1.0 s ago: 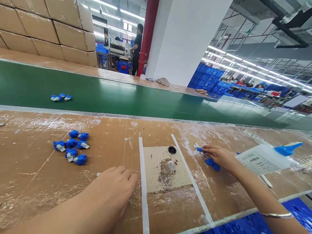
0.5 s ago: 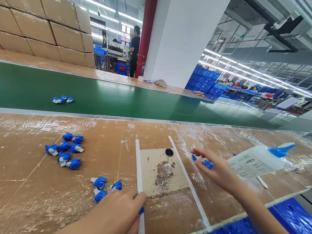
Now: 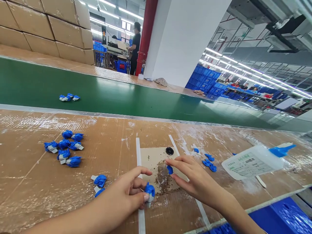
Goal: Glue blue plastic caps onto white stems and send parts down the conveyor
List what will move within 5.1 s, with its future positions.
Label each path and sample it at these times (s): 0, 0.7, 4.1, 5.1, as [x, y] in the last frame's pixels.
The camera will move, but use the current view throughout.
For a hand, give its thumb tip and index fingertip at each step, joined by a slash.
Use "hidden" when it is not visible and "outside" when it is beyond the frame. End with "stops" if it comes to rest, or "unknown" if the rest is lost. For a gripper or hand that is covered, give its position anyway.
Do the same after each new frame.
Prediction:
blue plastic cap: [170, 170] [158, 189] hidden hidden
right hand: [175, 175]/[166, 162] [161, 196]/[162, 175] [226, 225]/[222, 222] unknown

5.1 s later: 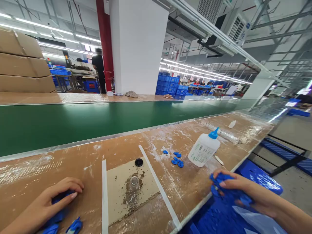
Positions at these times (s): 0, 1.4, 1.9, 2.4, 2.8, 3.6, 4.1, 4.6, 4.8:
blue and white stem part: hidden outside [82, 222] [82, 218] [84, 224] outside [70, 228] [18, 222] [1, 220]
blue plastic cap: hidden hidden hidden [134, 188] [132, 193] [102, 233] hidden hidden hidden
left hand: [74, 192]/[81, 195] outside [94, 222]/[101, 209] [91, 218]/[96, 209] [90, 226]/[100, 212] outside/[102, 213] [86, 225]/[90, 210] [29, 206]/[31, 207] [63, 195]/[71, 189]

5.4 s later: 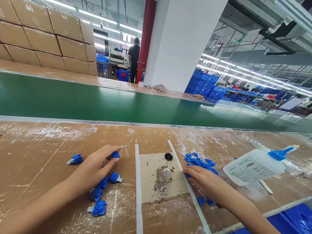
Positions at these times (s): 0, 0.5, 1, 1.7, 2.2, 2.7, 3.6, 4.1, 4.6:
blue and white stem part: [115, 155] [136, 187] [137, 194] [139, 207] [114, 162] hidden hidden [64, 166] [64, 166]
blue and white stem part: [100, 172] [100, 172] [100, 172] [100, 172] [100, 172] [100, 172] [100, 172] [115, 164] [131, 185]
blue plastic cap: [188, 175] [174, 175] [169, 179] [149, 205] hidden hidden hidden hidden hidden
blue plastic cap: hidden hidden hidden hidden hidden hidden hidden [196, 179] [167, 174]
left hand: [118, 158]/[123, 150] [138, 188]/[141, 178] [141, 197]/[141, 183] [144, 209]/[144, 189] [120, 162]/[120, 158] unknown
right hand: [191, 176]/[183, 175] [180, 179]/[175, 167] [172, 185]/[171, 171] [152, 213]/[155, 191] unknown

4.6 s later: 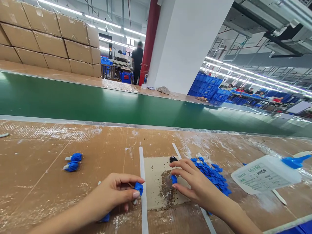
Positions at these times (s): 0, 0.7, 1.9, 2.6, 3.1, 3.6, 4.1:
blue and white stem part: [138, 190] [147, 217] hidden [86, 152] stops
blue and white stem part: [120, 182] [120, 182] [120, 182] [125, 177] [132, 177] [145, 205] [146, 209]
blue plastic cap: [174, 179] [158, 212] hidden hidden hidden hidden hidden
blue plastic cap: hidden hidden hidden [200, 190] [174, 179] [164, 202] [152, 209]
left hand: [143, 193]/[145, 185] [151, 221]/[150, 195] [112, 158]/[111, 158] [128, 179]/[130, 168] [135, 181]/[137, 175] [150, 205]/[149, 186] [150, 210]/[151, 188]
right hand: [175, 183]/[171, 177] [163, 224]/[156, 202] [203, 187]/[199, 186] [201, 191]/[198, 189] [178, 183]/[175, 170] [169, 210]/[169, 185] [153, 217]/[161, 194]

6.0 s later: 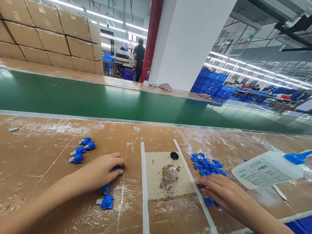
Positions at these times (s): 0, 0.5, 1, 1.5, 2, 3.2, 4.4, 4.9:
blue and white stem part: [118, 170] [122, 168] [123, 166] [132, 165] [132, 166] [149, 202] hidden [96, 148]
blue plastic cap: hidden [199, 182] [201, 180] [199, 180] [176, 171] [156, 205] hidden hidden
left hand: [121, 169]/[125, 172] [120, 170]/[128, 167] [125, 167]/[131, 164] [135, 162]/[135, 162] [136, 164]/[136, 158] [152, 211]/[155, 183] [103, 147]/[102, 152] unknown
right hand: [205, 187]/[196, 185] [209, 188]/[197, 185] [207, 183]/[200, 179] [201, 181]/[198, 182] [179, 176]/[177, 164] [158, 218]/[168, 196] [222, 200]/[215, 197] [219, 189]/[211, 185]

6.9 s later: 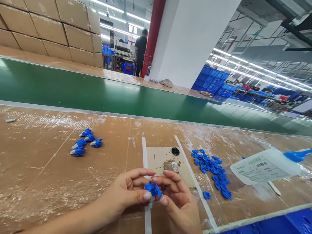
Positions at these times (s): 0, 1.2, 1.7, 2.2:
blue and white stem part: [151, 191] hidden [104, 148] [104, 148]
blue plastic cap: [207, 195] hidden hidden [204, 183]
left hand: [154, 195]/[157, 175] [115, 149]/[117, 153] [110, 203]/[116, 193] unknown
right hand: [164, 199]/[166, 174] [207, 195]/[202, 190] [216, 197]/[210, 193] [204, 186]/[202, 175]

